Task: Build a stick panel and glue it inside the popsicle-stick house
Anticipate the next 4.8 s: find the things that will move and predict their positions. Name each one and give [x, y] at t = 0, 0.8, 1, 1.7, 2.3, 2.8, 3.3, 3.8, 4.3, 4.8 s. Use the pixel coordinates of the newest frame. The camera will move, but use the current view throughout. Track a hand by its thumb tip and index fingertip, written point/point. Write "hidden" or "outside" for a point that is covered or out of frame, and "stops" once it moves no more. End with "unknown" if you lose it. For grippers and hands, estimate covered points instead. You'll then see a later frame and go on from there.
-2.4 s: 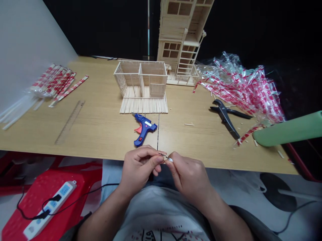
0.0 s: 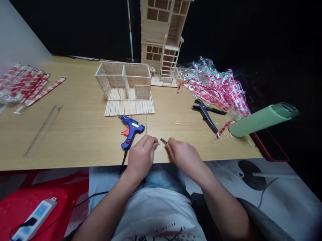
blue hot glue gun: [131, 129] [131, 129] [131, 129] [130, 126] [138, 133] [137, 134] [125, 134] [122, 140] [125, 142] [126, 142]
small white snips: [166, 143] [178, 129] stops
short wooden stick piece: [158, 144] [161, 151] [162, 147] [165, 138] [150, 147] [150, 141] [148, 134] [150, 126] [152, 129] [152, 129]
left hand: [157, 143]/[159, 145] [152, 155]/[159, 156] [151, 151]/[154, 150] [129, 135]/[124, 130] [148, 144]/[132, 134] [148, 142]/[130, 136] [135, 135]/[131, 135] [125, 141]/[131, 147] [126, 143]/[128, 147] [127, 145]/[128, 148]
right hand: [169, 146]/[170, 147] [158, 151]/[157, 156] [162, 145]/[160, 148] [167, 141]/[164, 141] [152, 147]/[146, 146] [153, 145]/[147, 143] [148, 136]/[147, 136] [149, 128]/[149, 129] [150, 129]/[151, 130] [150, 129]/[151, 129]

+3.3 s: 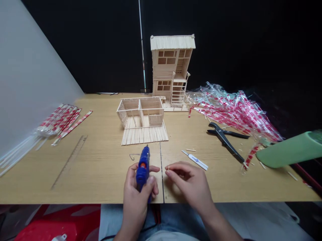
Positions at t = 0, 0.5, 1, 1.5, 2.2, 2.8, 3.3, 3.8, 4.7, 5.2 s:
blue hot glue gun: [143, 169] [142, 178] [145, 180] [145, 181] [146, 181] [147, 183] [149, 183] [146, 181] [110, 160] [96, 152]
short wooden stick piece: [167, 169] [167, 160] [170, 163] [170, 164] [171, 162] [175, 160] [177, 158] [177, 154] [170, 129] [166, 130]
left hand: [154, 172]/[148, 168] [145, 181]/[150, 184] [146, 184]/[146, 184] [147, 185]/[147, 186] [148, 186]/[148, 187] [150, 187]/[149, 188] [153, 187]/[151, 186] [149, 185]/[146, 185] unknown
right hand: [166, 171]/[165, 171] [167, 163]/[166, 161] [168, 164]/[169, 164] [169, 164]/[169, 163] [170, 164]/[171, 162] [174, 162]/[173, 160] [176, 160]/[175, 159] [177, 156]/[177, 159] [170, 128]/[172, 129] [166, 130]/[168, 130]

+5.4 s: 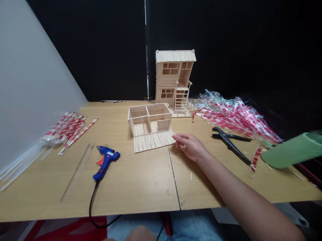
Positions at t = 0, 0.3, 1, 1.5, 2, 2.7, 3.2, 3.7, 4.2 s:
short wooden stick piece: [175, 136] [172, 138] [175, 155] [174, 155] [163, 157] [180, 168] [184, 176] [181, 166] [164, 128]
right hand: [173, 137]/[174, 137] [172, 140]/[171, 139] [175, 157]/[175, 159] [180, 155]/[177, 153] [218, 149]/[215, 147] [182, 164]/[180, 163] [188, 174]/[187, 177] [185, 165]/[183, 168] [165, 129]/[165, 129]

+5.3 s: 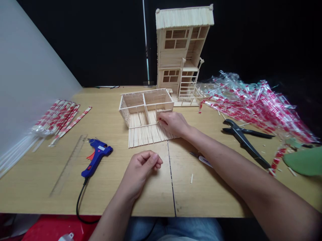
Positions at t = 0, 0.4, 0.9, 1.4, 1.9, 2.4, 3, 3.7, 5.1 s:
left hand: [159, 154]/[161, 163] [160, 154]/[162, 163] [156, 138]/[157, 141] [156, 122]/[155, 120] stops

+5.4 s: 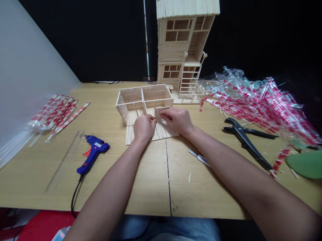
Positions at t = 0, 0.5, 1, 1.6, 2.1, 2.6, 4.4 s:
left hand: [156, 119]/[155, 120] [155, 119]/[155, 120] [155, 118]/[154, 118] [155, 119]/[154, 119] [156, 118]/[154, 118] [155, 118]/[155, 118] outside
right hand: [162, 115]/[159, 116] [159, 119]/[157, 118] [159, 118]/[157, 118] [182, 100]/[179, 101] [187, 94]/[183, 100] [187, 96]/[183, 101] [198, 174]/[193, 176]

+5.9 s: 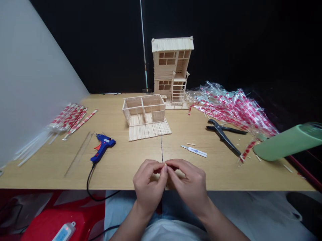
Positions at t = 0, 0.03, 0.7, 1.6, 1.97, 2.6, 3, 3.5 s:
blue hot glue gun: [104, 145] [104, 145] [103, 145] [145, 169] [147, 171] stops
short wooden stick piece: [166, 164] [165, 164] [172, 163] stops
left hand: [164, 167]/[166, 167] [163, 167]/[166, 168] [107, 149]/[97, 146] [140, 173]/[153, 177] [147, 178]/[153, 184] [147, 181]/[150, 188] [146, 180]/[149, 192] [146, 182]/[147, 194]
right hand: [169, 167]/[165, 166] [169, 167]/[165, 167] [167, 166]/[168, 165] [174, 163]/[174, 161] stops

